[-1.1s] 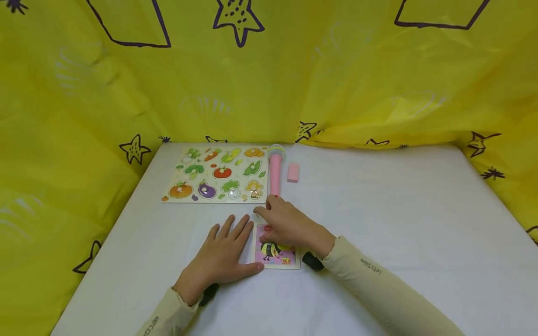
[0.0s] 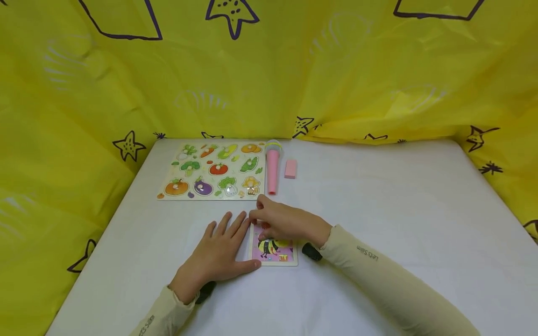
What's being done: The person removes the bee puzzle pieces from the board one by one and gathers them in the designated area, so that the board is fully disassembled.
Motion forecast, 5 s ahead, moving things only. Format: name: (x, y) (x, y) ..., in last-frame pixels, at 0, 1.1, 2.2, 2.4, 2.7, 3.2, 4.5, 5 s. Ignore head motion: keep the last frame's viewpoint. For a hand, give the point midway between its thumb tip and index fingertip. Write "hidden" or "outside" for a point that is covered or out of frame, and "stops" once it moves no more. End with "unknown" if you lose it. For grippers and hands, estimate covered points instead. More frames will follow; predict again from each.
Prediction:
pink corner puzzle piece with red patch: (259, 227) (259, 226) (313, 203) (319, 198) (326, 193) (320, 188) (347, 190) (347, 190)
right hand: (258, 234) (258, 229) (317, 198) (324, 194) (331, 188) (326, 184) (351, 187) (350, 186)

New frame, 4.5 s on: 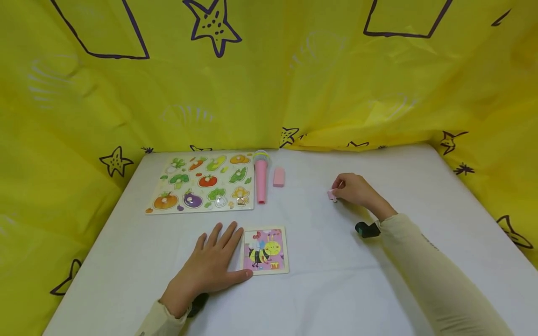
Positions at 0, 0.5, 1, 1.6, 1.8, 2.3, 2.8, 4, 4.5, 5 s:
pink edge puzzle piece with red tab: (263, 235) (263, 235) (263, 235) (263, 235) (263, 235) (261, 235) (261, 235) (261, 234) (265, 228) (288, 218)
right hand: (337, 192) (336, 191) (309, 198) (269, 224) (266, 229) (261, 238) (264, 240) (261, 235) (269, 228) (293, 217)

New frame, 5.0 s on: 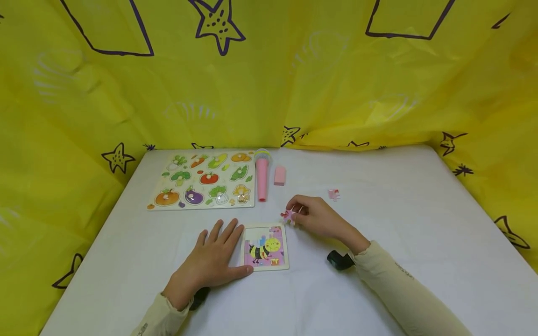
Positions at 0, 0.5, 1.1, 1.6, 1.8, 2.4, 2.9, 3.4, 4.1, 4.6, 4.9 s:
pink edge puzzle piece with red tab: (288, 216) (316, 203) (339, 192) (350, 189) stops
right hand: (294, 215) (321, 202) (346, 191) (356, 188) (354, 188) (355, 190) (355, 192) (355, 191) (324, 195) (295, 215) (282, 227)

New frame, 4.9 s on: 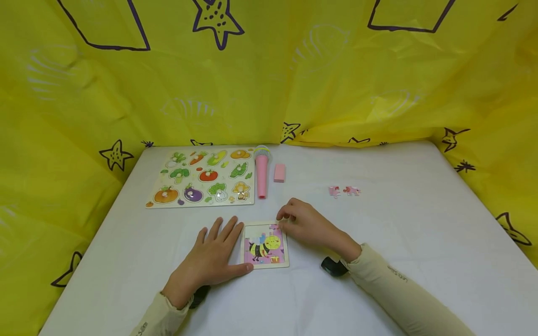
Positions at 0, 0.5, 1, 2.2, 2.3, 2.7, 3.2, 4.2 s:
pink corner puzzle piece with yellow tab: (276, 230) (276, 231) (276, 231) (276, 227) (278, 224) (306, 210) (336, 195) (370, 188)
right hand: (283, 225) (276, 236) (276, 238) (277, 224) (280, 221) (309, 208) (341, 195) (375, 184)

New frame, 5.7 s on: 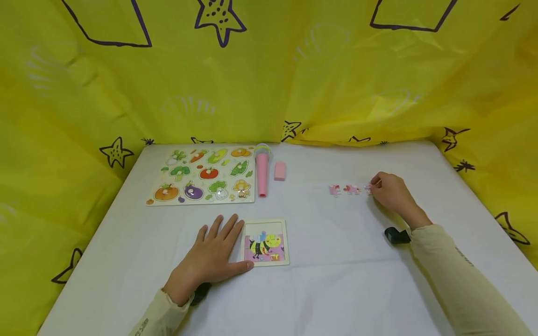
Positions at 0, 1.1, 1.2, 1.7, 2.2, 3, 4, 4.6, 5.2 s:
right hand: (378, 186) (308, 197) (300, 202) (271, 219) (257, 236) (254, 244) (253, 245) (253, 243) (254, 238)

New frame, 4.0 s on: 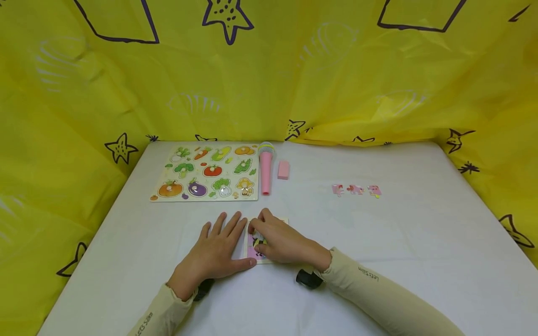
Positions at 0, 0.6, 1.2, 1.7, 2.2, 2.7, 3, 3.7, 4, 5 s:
puzzle piece with striped bee tail: (256, 239) (257, 237) (256, 238) (274, 229) (311, 212) (335, 201) (339, 202) (341, 202) stops
right hand: (256, 242) (256, 241) (257, 236) (277, 225) (316, 210) (343, 199) (347, 197) (349, 198) (350, 201) (343, 199)

